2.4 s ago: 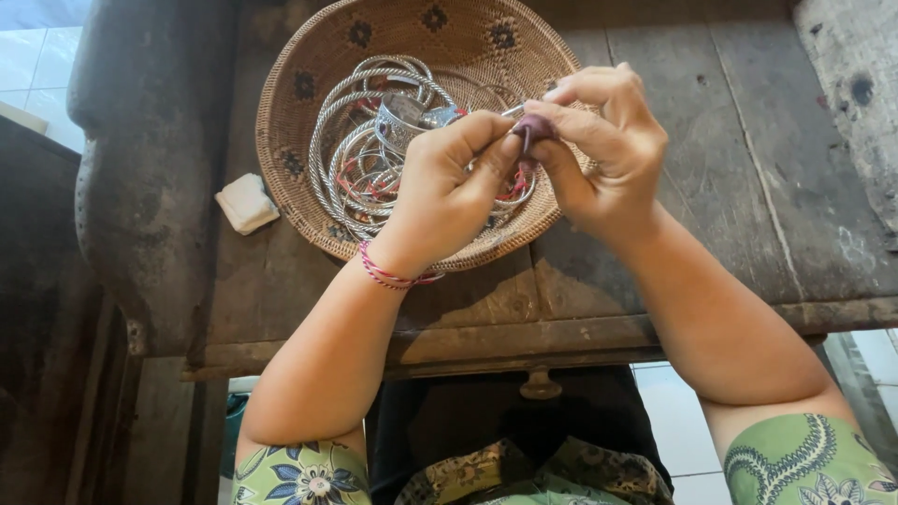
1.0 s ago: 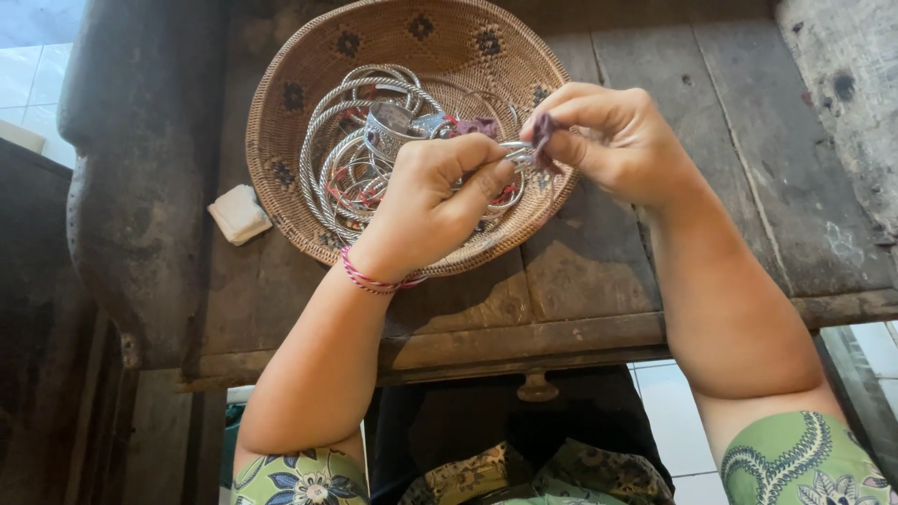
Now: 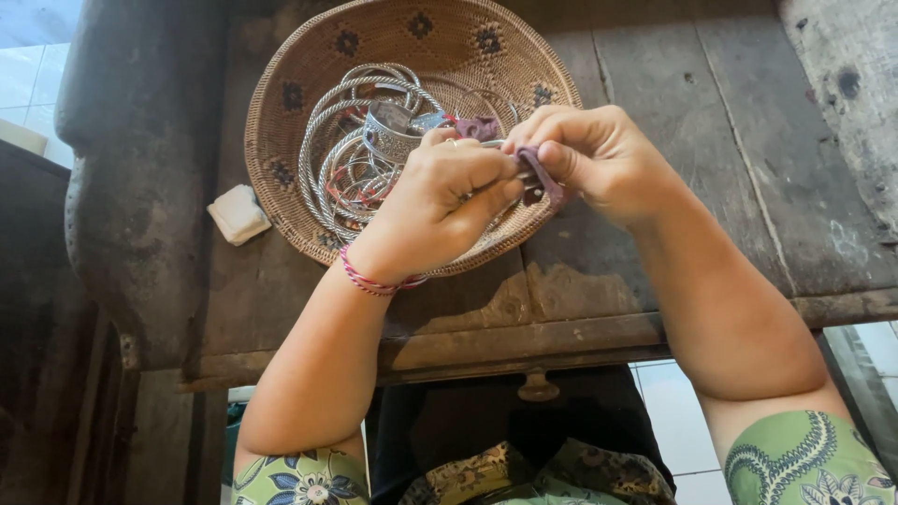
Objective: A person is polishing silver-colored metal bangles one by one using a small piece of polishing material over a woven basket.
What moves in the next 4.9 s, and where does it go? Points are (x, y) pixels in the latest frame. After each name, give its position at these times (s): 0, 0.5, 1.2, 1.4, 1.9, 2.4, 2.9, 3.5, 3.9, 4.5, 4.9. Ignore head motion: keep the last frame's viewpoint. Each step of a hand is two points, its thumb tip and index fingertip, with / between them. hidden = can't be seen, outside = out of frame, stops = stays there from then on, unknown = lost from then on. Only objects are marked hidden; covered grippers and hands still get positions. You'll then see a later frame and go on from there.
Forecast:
bunch of smooth silver bangles: (508, 157) (499, 141) (498, 130) (491, 128) (503, 135) (503, 134) (494, 129) (496, 118) (509, 124) (513, 133) (512, 145)
small purple polishing cloth: (537, 174) (523, 152) (542, 119) (517, 139) (523, 131) (526, 134) (546, 114) (533, 120) (537, 103) (538, 102) (549, 148)
left hand: (515, 185)/(479, 206) (504, 180)/(487, 200) (501, 160)/(490, 182) (495, 150)/(483, 174) (501, 151)/(496, 166) (507, 158)/(479, 187) (508, 166)/(505, 178) (499, 147)/(493, 167) (495, 144)/(497, 161) (494, 154)/(507, 166) (485, 156)/(494, 174)
right hand: (541, 154)/(526, 171) (525, 158)/(522, 165) (534, 119)/(538, 120) (522, 153)/(518, 120) (519, 142)/(523, 122) (526, 154)/(523, 129) (556, 101)/(544, 107) (538, 127)/(534, 116) (547, 113)/(546, 94) (544, 114)/(544, 96) (568, 144)/(542, 134)

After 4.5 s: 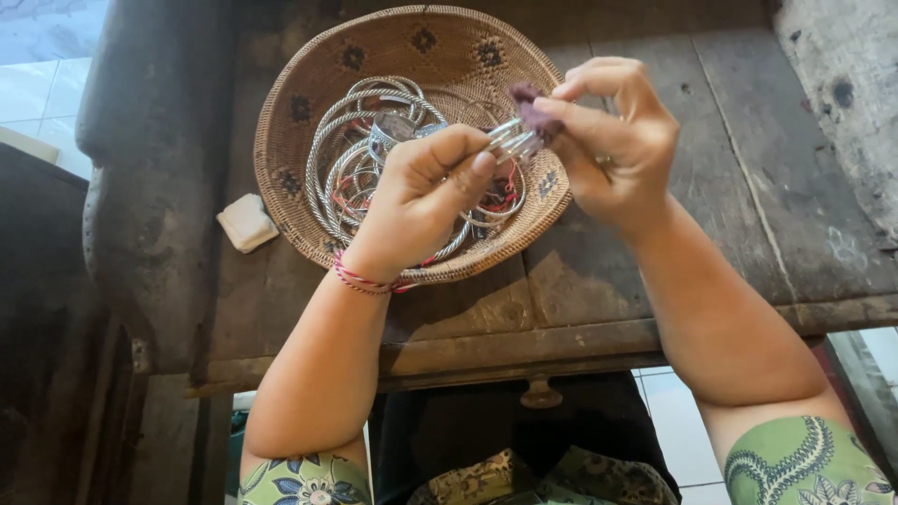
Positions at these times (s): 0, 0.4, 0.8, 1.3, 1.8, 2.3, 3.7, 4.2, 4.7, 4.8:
bunch of smooth silver bangles: (511, 142) (510, 153) (505, 96) (479, 84) (501, 103) (504, 102) (492, 132) (499, 145) (509, 157) (512, 161)
small purple polishing cloth: (535, 112) (546, 156) (534, 147) (519, 140) (531, 122) (593, 86) (517, 127) (520, 135) (531, 174) (544, 167)
left hand: (492, 162)/(505, 174) (483, 164)/(492, 182) (472, 117)/(443, 87) (483, 135)/(505, 129) (525, 168)/(516, 170) (494, 157)/(503, 163) (494, 153)/(487, 180) (504, 162)/(497, 190) (511, 168)/(493, 197) (489, 162)/(495, 175)
right hand: (541, 123)/(540, 107) (563, 152)/(539, 143) (537, 148)/(528, 141) (532, 141)/(523, 129) (537, 136)/(519, 129) (611, 86)/(590, 104) (527, 155)/(526, 125) (518, 169)/(520, 152) (538, 169)/(526, 174) (556, 154)/(536, 161)

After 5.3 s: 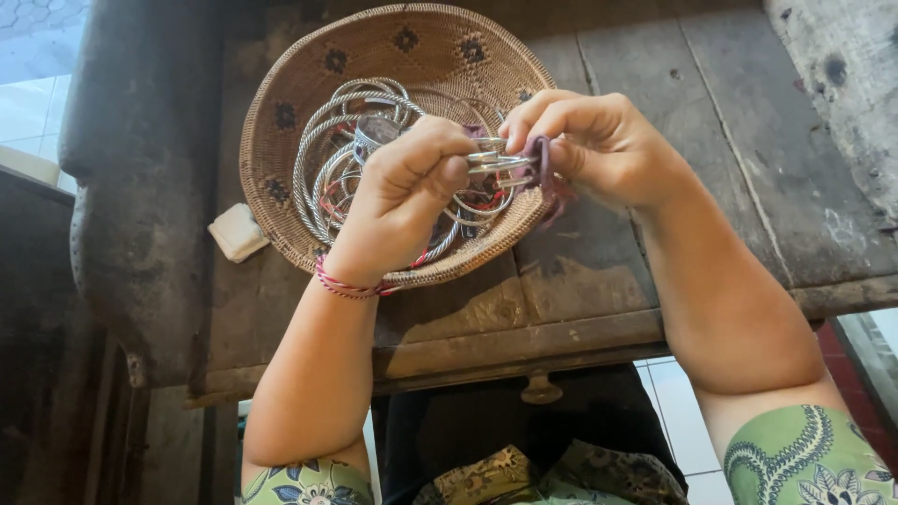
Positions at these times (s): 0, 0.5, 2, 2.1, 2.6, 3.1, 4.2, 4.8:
bunch of smooth silver bangles: (495, 161) (492, 147) (480, 135) (490, 144) (493, 165) (491, 170) (478, 145) (501, 176)
small purple polishing cloth: (544, 171) (530, 143) (526, 132) (526, 146) (507, 181) (509, 183) (506, 150) (528, 174)
left hand: (461, 165)/(481, 168) (468, 154)/(478, 159) (440, 134)/(460, 147) (449, 142)/(467, 156) (494, 180)/(493, 194) (494, 183)/(473, 205) (467, 163)/(470, 174) (495, 186)/(492, 189)
right hand: (547, 154)/(525, 158) (535, 137)/(521, 140) (528, 137)/(512, 121) (537, 147)/(515, 128) (501, 191)/(504, 194) (504, 202)/(510, 194) (524, 156)/(485, 135) (521, 191)/(517, 186)

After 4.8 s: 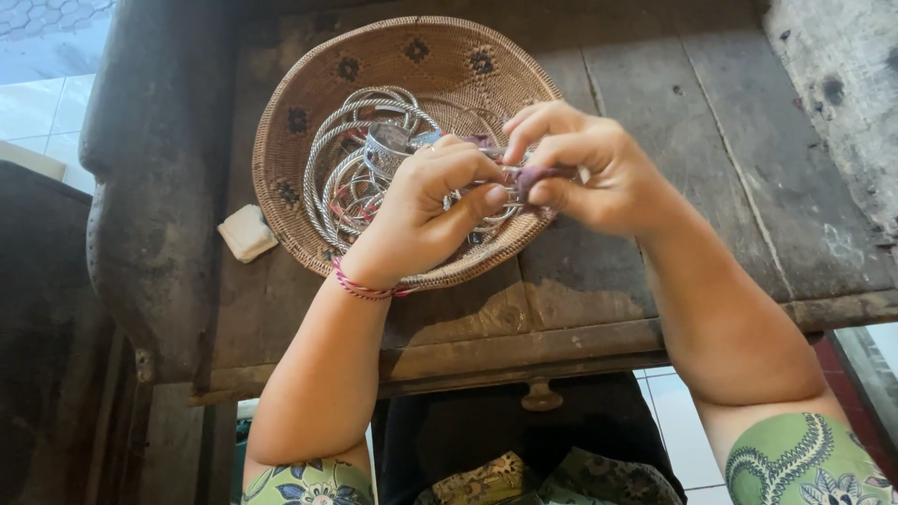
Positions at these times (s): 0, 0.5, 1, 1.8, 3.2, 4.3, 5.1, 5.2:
bunch of smooth silver bangles: (511, 182) (503, 155) (510, 164) (496, 152) (486, 163) (482, 141) stops
small purple polishing cloth: (537, 181) (515, 135) (520, 141) (522, 161) (494, 151) (530, 120) (506, 146) (498, 157)
left hand: (506, 191)/(502, 195) (482, 167)/(500, 162) (496, 171)/(501, 180) (504, 182)/(498, 196) (487, 169)/(486, 178) (487, 176)/(495, 171) (487, 175)/(489, 173) (484, 174)/(486, 179)
right hand: (531, 197)/(526, 193) (528, 146)/(510, 133) (528, 148)/(523, 131) (523, 154)/(509, 148) (505, 163)/(493, 133) (533, 117)/(523, 119) (526, 152)/(521, 143) (510, 165)/(507, 149)

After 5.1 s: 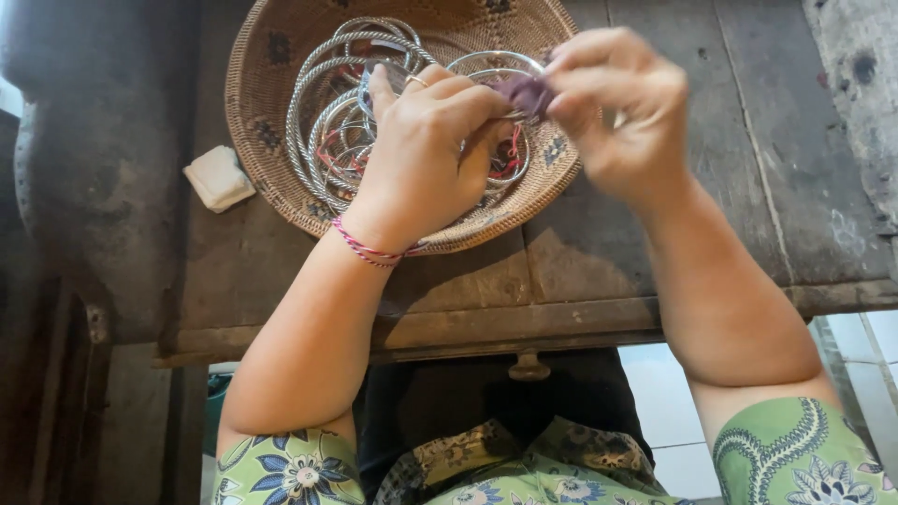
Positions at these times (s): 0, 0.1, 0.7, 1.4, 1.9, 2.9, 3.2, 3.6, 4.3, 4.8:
bunch of smooth silver bangles: (494, 81) (491, 84) (514, 94) (515, 100) (502, 97) (484, 76) (481, 44) (481, 59) (499, 83) (545, 132)
small purple polishing cloth: (526, 95) (516, 108) (570, 56) (564, 52) (527, 109) (522, 95) (532, 82) (549, 59) (528, 75) (561, 59)
left hand: (500, 129)/(502, 127) (497, 127)/(498, 133) (507, 117)/(505, 128) (506, 122)/(492, 139) (507, 133)/(512, 135) (503, 124)/(506, 120) (484, 107)/(486, 143) (503, 115)/(501, 130) (507, 108)/(497, 127) (502, 99)/(515, 109)
right hand: (550, 103)/(542, 94) (529, 118)/(526, 100) (584, 55)/(589, 50) (572, 75)/(573, 58) (533, 104)/(530, 111) (531, 99)/(535, 95) (538, 96)/(546, 106) (556, 72)/(554, 66) (522, 108)/(528, 93) (580, 76)/(580, 71)

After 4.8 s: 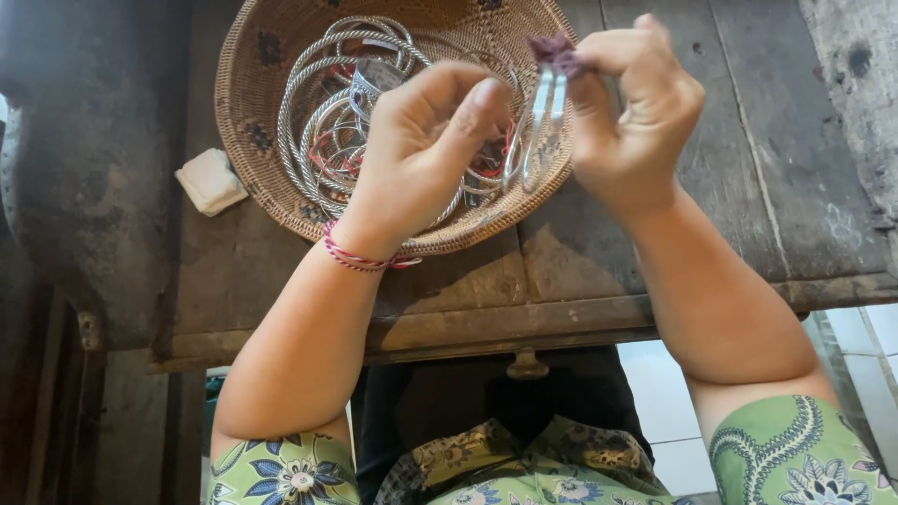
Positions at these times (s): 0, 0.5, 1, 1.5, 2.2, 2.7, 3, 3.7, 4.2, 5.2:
bunch of smooth silver bangles: (539, 129) (518, 143) (503, 132) (510, 102) (515, 106) (505, 89) (496, 90) (499, 104) (502, 95) (484, 85)
small purple polishing cloth: (554, 55) (547, 63) (537, 104) (556, 77) (535, 79) (531, 78) (521, 81) (524, 100) (519, 100) (505, 83)
left hand: (494, 96)/(508, 106) (491, 101)/(489, 120) (470, 85)/(485, 44) (492, 100)/(493, 105) (500, 108)/(497, 116) (488, 98)/(484, 107) (493, 100)/(485, 106) (502, 114)/(494, 123) (498, 111)/(490, 118) (490, 94)/(474, 101)
right hand: (573, 72)/(574, 67) (561, 69)/(556, 60) (542, 113)/(520, 127) (566, 66)/(549, 78) (554, 73)/(547, 87) (552, 77)/(544, 72) (520, 100)/(530, 94) (539, 92)/(532, 96) (530, 99)/(527, 100) (509, 104)/(514, 75)

